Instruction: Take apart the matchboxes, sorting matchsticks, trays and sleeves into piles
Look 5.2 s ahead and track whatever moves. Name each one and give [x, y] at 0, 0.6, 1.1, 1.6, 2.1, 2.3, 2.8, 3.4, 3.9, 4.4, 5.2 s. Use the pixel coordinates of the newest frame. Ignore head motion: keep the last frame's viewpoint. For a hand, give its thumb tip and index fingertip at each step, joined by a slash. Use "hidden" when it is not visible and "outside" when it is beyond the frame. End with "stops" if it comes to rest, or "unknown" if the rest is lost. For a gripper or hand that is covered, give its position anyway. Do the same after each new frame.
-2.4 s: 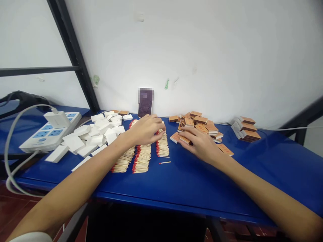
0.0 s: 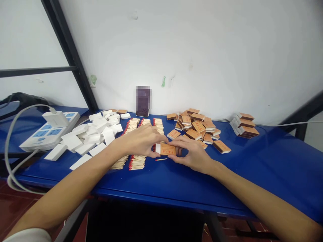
orange matchbox sleeve: [168, 150] [195, 133] [204, 131] hidden hidden hidden hidden hidden hidden hidden hidden
white matchbox tray: [158, 149] [159, 150] [160, 147] [164, 140] [177, 128] stops
orange matchbox sleeve: hidden [184, 140] [184, 140] [184, 140] [184, 141] [191, 137] [173, 144] [168, 156] [170, 157] [193, 148] hidden
white matchbox tray: hidden hidden hidden hidden hidden [183, 136] [166, 144] [160, 154] [158, 157] [160, 156] [159, 154]
left hand: [159, 154]/[166, 144] [156, 157]/[164, 145] [158, 154]/[163, 145] [161, 146]/[165, 138] [175, 130]/[177, 124] [174, 128]/[174, 125] [161, 146]/[166, 136] [160, 159]/[158, 149] [155, 162]/[153, 152] [154, 162]/[153, 151] [154, 158]/[152, 148]
right hand: [169, 155]/[165, 145] [194, 137]/[191, 129] [201, 132]/[212, 134] [213, 130]/[221, 136] [191, 144]/[178, 136] [189, 142]/[182, 132] [174, 150]/[167, 138] [169, 147]/[165, 155] [173, 164]/[170, 155] [189, 143]/[185, 136] [182, 142]/[175, 137]

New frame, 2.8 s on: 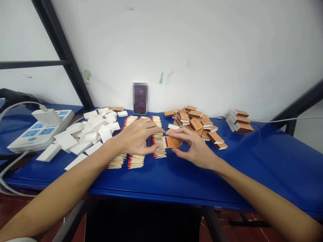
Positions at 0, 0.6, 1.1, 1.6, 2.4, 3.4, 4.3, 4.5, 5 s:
white matchbox tray: [174, 126] [174, 126] [174, 126] [174, 126] [174, 126] [174, 126] [92, 139] hidden hidden
orange matchbox sleeve: [173, 142] [167, 154] [169, 155] [191, 146] hidden hidden hidden hidden hidden
white matchbox tray: [165, 142] [159, 152] [157, 155] [159, 154] [158, 152] [73, 126] hidden hidden hidden
left hand: [159, 144]/[164, 134] [159, 157]/[156, 147] [154, 161]/[151, 150] [153, 160]/[152, 149] [152, 157]/[151, 147] [83, 128]/[74, 125] [82, 165]/[73, 143] [83, 166]/[72, 141] [51, 131]/[61, 119]
right hand: [173, 148]/[166, 136] [168, 145]/[164, 153] [172, 162]/[169, 153] [187, 141]/[184, 134] [180, 139]/[173, 134] [187, 130]/[185, 121] [107, 139]/[109, 140] [96, 148]/[101, 147] [102, 154]/[105, 151]

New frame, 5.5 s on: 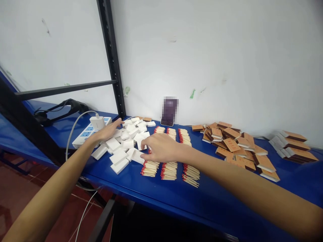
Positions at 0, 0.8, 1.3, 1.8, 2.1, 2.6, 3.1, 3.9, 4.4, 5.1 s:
orange matchbox sleeve: hidden [221, 149] [206, 153] [207, 157] [207, 164] [203, 168] [201, 177] [233, 142] [234, 144] hidden
white matchbox tray: hidden [216, 148] [199, 152] [199, 156] [196, 160] [192, 166] [189, 173] [193, 174] [194, 174] [195, 171]
left hand: [121, 119]/[124, 123] [162, 121]/[161, 121] [203, 157]/[207, 146] [195, 154]/[207, 150] [201, 163]/[212, 158] [195, 169]/[202, 162] [189, 179]/[201, 168] [189, 178]/[194, 170] [190, 178]/[196, 169] [192, 175]/[200, 166]
right hand: [143, 156]/[144, 152] [219, 155]/[210, 147] [208, 158]/[204, 147] [207, 163]/[199, 150] [212, 160]/[200, 160] [209, 169]/[202, 163] [206, 184]/[206, 175] [233, 148]/[234, 144] [245, 157]/[261, 160] [201, 180]/[199, 165]

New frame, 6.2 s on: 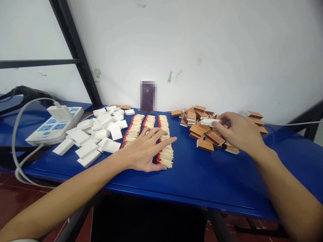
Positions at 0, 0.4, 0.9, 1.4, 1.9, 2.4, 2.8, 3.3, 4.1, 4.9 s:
white matchbox tray: [210, 122] [222, 118] [195, 117] [130, 106] [131, 110] stops
stack of orange matchbox sleeves: [255, 122] [255, 122] [255, 122] [255, 122] [255, 122] [252, 122] [247, 120] [251, 120] stops
left hand: [167, 169]/[175, 139] [167, 168]/[174, 140] [167, 166]/[175, 143] [165, 166]/[176, 149] [164, 166]/[175, 149] [165, 164]/[176, 146] [166, 166]/[177, 148] [167, 178]/[179, 151] [167, 157]/[175, 148] [164, 166]/[182, 152]
right hand: [214, 123]/[216, 124] [224, 119]/[229, 121] [196, 120]/[199, 118] [129, 108]/[136, 104] [150, 88]/[153, 90] [241, 120]/[253, 116] [238, 126]/[251, 114] [250, 131]/[257, 113] [185, 143]/[181, 133] [182, 131]/[178, 119]

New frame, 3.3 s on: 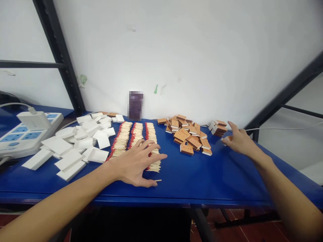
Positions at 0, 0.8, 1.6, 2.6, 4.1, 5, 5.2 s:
orange matchbox sleeve: hidden hidden [172, 133] [161, 133] [157, 140] [161, 143] [162, 143]
white matchbox tray: hidden hidden [166, 133] hidden [150, 139] [152, 143] [152, 143]
left hand: [156, 183]/[166, 156] [155, 163]/[163, 153] [153, 171]/[169, 157] [158, 133]/[154, 133] [149, 143]/[155, 138] [150, 145]/[155, 143] [150, 145]/[154, 142]
right hand: [219, 136]/[222, 122] [171, 148]/[167, 140] [168, 138]/[164, 127] [161, 133]/[156, 132] [156, 145]/[152, 139] [162, 147]/[158, 142] [163, 147]/[160, 142]

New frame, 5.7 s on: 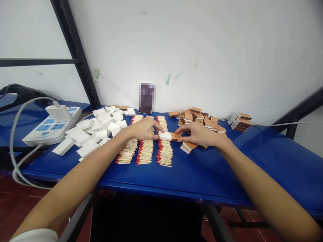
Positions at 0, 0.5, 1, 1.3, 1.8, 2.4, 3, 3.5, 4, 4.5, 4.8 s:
orange matchbox sleeve: [176, 136] [178, 133] [206, 111] hidden hidden hidden hidden hidden hidden hidden hidden
white matchbox tray: [165, 135] [164, 135] [165, 132] [156, 113] [115, 111] hidden hidden hidden hidden hidden hidden
orange matchbox with white tray: hidden hidden hidden hidden hidden [184, 132] [187, 120] [195, 116] [175, 123] [174, 121] [172, 119]
left hand: [159, 138]/[165, 134] [160, 137]/[164, 134] [161, 134]/[164, 130] [153, 114]/[155, 111] [111, 109]/[113, 108] [87, 137]/[86, 131] [108, 147]/[109, 148] [97, 127]/[96, 128] [151, 116]/[152, 117] [170, 110]/[169, 112] [172, 115]/[168, 122]
right hand: [177, 140]/[174, 136] [180, 136]/[178, 133] [203, 113]/[205, 108] [208, 119]/[213, 118] [191, 142]/[186, 132] [186, 134]/[183, 128] [189, 124]/[188, 119] [194, 116]/[193, 113] [177, 128]/[175, 121] [175, 126]/[171, 117] [175, 123]/[169, 116]

